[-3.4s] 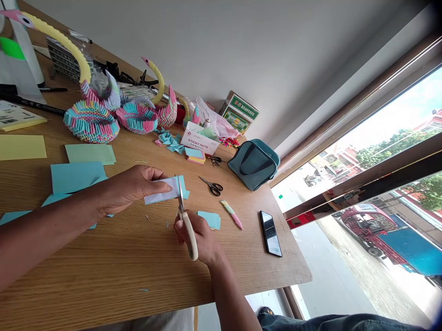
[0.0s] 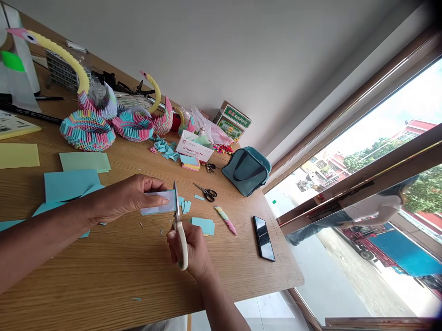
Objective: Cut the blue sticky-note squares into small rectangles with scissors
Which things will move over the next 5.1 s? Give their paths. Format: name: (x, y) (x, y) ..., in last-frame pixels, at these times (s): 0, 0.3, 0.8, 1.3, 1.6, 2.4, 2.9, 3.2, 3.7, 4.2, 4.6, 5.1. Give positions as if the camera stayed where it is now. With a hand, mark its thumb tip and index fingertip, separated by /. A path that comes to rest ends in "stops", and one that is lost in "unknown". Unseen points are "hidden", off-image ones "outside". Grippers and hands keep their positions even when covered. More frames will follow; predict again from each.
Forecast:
large white-handled scissors: (178, 222) (203, 206) (201, 199) (212, 200) (210, 202) (210, 198) (210, 198) (207, 199) (206, 199) (204, 201) (196, 208) (180, 221)
white paper template: (158, 202) (159, 206) (165, 204) (181, 193) (178, 194) (179, 206) (179, 204) (177, 198) (178, 199) (176, 197) (168, 184) (165, 183)
blue sticky-note paper: hidden hidden hidden (177, 183) (176, 184) (180, 194) (180, 193) (182, 188) (178, 188) (179, 188) (174, 179) hidden
left hand: (171, 201)/(170, 204) (170, 206)/(171, 208) (173, 212)/(170, 208) (181, 196)/(179, 197) (181, 197)/(178, 202) (180, 214)/(173, 216) (180, 208)/(173, 214) (180, 200)/(172, 208) (183, 203)/(174, 211) (184, 206)/(180, 208) (177, 191)/(174, 190) (175, 187)/(173, 187)
right hand: (167, 230)/(175, 245) (177, 217)/(187, 217) (178, 208)/(187, 207) (190, 202)/(196, 205) (186, 203)/(193, 208) (190, 205)/(196, 204) (190, 204)/(195, 206) (187, 204)/(191, 207) (183, 206)/(192, 206) (181, 205)/(191, 206) (190, 210)/(180, 220) (171, 227)/(167, 240)

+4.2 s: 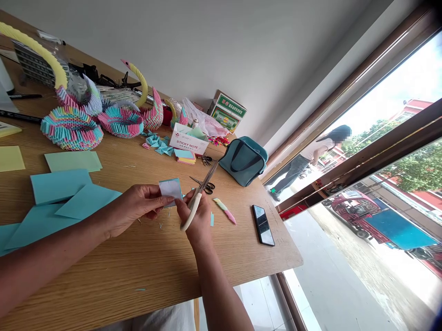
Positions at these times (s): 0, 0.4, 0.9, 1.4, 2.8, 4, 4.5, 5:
large white-handled scissors: (199, 193) (191, 200) (176, 214) (171, 210) (169, 220) (177, 220) (174, 232) (172, 232)
white paper template: (171, 191) (160, 178) (156, 177) (154, 175) (157, 190) (154, 186) (145, 187) (147, 189)
blue sticky-note paper: (173, 182) (166, 173) hidden hidden hidden hidden hidden hidden
left hand: (178, 199)/(176, 202) (169, 184)/(167, 184) (166, 181)/(166, 181) (167, 179)/(162, 180) (174, 197)/(162, 201) (171, 191)/(165, 194) (158, 193)/(159, 188) (158, 196)/(158, 191)
right hand: (176, 199)/(186, 199) (185, 203)/(176, 213) (166, 221)/(164, 234) (161, 213)/(157, 227) (154, 223)/(151, 229) (169, 221)/(162, 236) (165, 241)/(168, 262) (158, 242)/(167, 259)

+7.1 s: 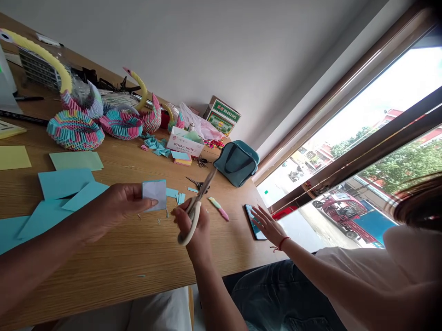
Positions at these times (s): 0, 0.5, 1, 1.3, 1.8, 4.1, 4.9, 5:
large white-handled scissors: (196, 202) (187, 198) (237, 194) (244, 199) (243, 202) (242, 205) (226, 194) (221, 192)
white paper template: hidden (160, 209) (208, 197) (217, 203) (217, 205) (217, 206) (201, 201) (197, 200)
blue sticky-note paper: hidden (157, 201) (178, 199) (198, 212) stops
right hand: (174, 206)/(176, 214) (166, 203)/(174, 199) (222, 192)/(226, 196) (227, 198)/(230, 202) (227, 201)/(230, 204) (227, 202)/(229, 206) (210, 195)/(214, 200) (204, 195)/(208, 198)

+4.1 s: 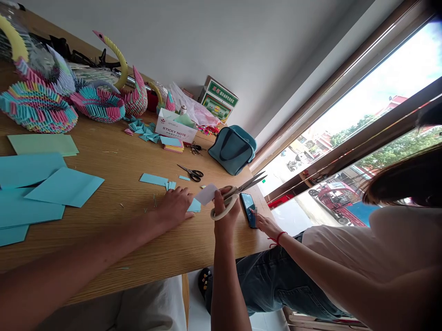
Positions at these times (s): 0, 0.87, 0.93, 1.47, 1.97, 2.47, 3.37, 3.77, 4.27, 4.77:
large white-handled scissors: (235, 193) (218, 181) (212, 180) (140, 189) (153, 178) (158, 183) (175, 181) (171, 180) (164, 178) (155, 179)
white paper template: (206, 195) (187, 189) (182, 188) (112, 217) (122, 201) (122, 201) (139, 181) (138, 181) (122, 173) (122, 182)
blue sticky-note paper: (65, 187) (65, 187) (65, 187) (76, 187) (86, 161) (97, 160) (125, 170) (125, 168) (115, 159) (125, 169)
left hand: (192, 214)/(192, 201) (170, 210)/(176, 197) (150, 197)/(155, 187) (77, 197)/(101, 175) (109, 155)/(103, 153) (112, 156)/(89, 166) (132, 180)/(145, 174) (136, 181)/(142, 177) (126, 168)/(117, 176) (129, 178)/(121, 174)
right hand: (218, 190)/(222, 194) (200, 183)/(204, 188) (193, 183)/(198, 187) (127, 206)/(139, 204) (136, 190)/(145, 190) (145, 196)/(152, 197) (156, 180)/(163, 186) (150, 182)/(158, 186) (138, 184)/(150, 187) (130, 186)/(143, 189)

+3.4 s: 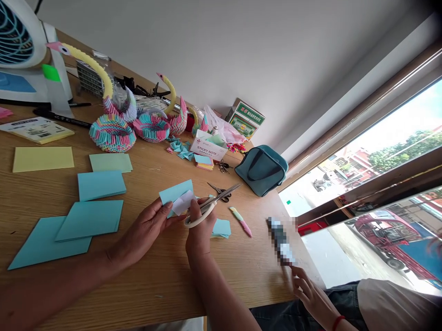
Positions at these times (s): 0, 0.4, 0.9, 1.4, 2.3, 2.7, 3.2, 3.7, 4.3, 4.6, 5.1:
large white-handled scissors: (211, 202) (206, 201) (200, 199) (193, 199) (205, 199) stops
white paper template: (182, 203) (181, 203) (170, 195) (168, 203) (171, 200) (171, 201) (172, 201) (172, 202) (173, 202) (173, 210) (172, 208)
blue sticky-note paper: (176, 195) (176, 193) (170, 185) (174, 193) (175, 188) (173, 188) (174, 189) (174, 189) (174, 190) (177, 196) (176, 195)
left hand: (178, 203)/(186, 195) (181, 204)/(183, 197) (177, 192)/(164, 195) (174, 200)/(166, 193) (169, 196)/(162, 200) (171, 196)/(162, 201) (170, 199)/(163, 203) (172, 200)/(163, 204) (171, 200)/(163, 202) (171, 206)/(159, 210) (171, 207)/(160, 210)
right hand: (194, 200)/(198, 206) (188, 202)/(193, 206) (179, 204)/(188, 207) (172, 205)/(181, 208) (186, 203)/(189, 205) (185, 202)/(187, 206) (187, 201)/(190, 207) (182, 204)/(189, 205) (181, 207)/(188, 206) (192, 196)/(190, 198) (195, 195)/(189, 198)

